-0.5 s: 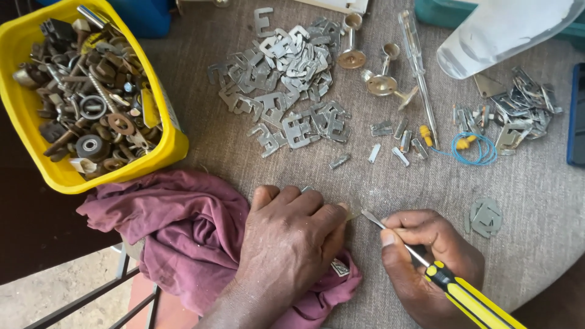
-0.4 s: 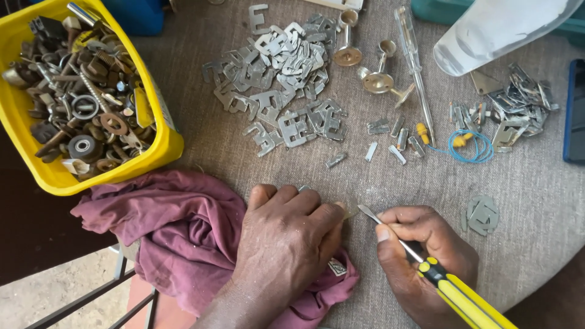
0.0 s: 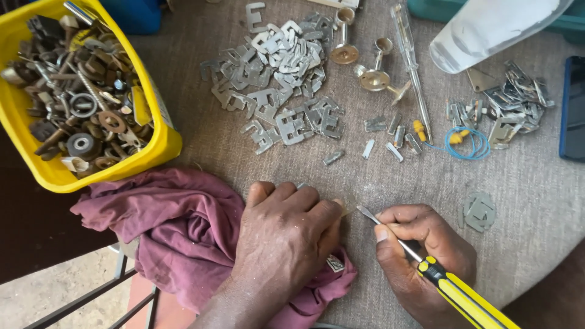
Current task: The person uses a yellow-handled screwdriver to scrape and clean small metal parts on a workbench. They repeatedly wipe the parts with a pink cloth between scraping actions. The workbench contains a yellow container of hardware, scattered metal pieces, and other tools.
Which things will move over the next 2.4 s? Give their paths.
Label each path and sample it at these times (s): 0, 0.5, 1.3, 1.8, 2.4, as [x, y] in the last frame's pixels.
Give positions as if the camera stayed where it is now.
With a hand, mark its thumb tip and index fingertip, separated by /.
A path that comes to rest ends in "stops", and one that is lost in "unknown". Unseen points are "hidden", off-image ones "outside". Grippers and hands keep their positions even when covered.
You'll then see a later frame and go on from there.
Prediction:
yellow and black screwdriver: [437, 273] [437, 271] [432, 271] [432, 275] [424, 269]
right hand: [379, 231]/[385, 232] [382, 226]/[383, 229] [375, 227]/[380, 230] [373, 230]/[377, 233] [369, 230]/[371, 230]

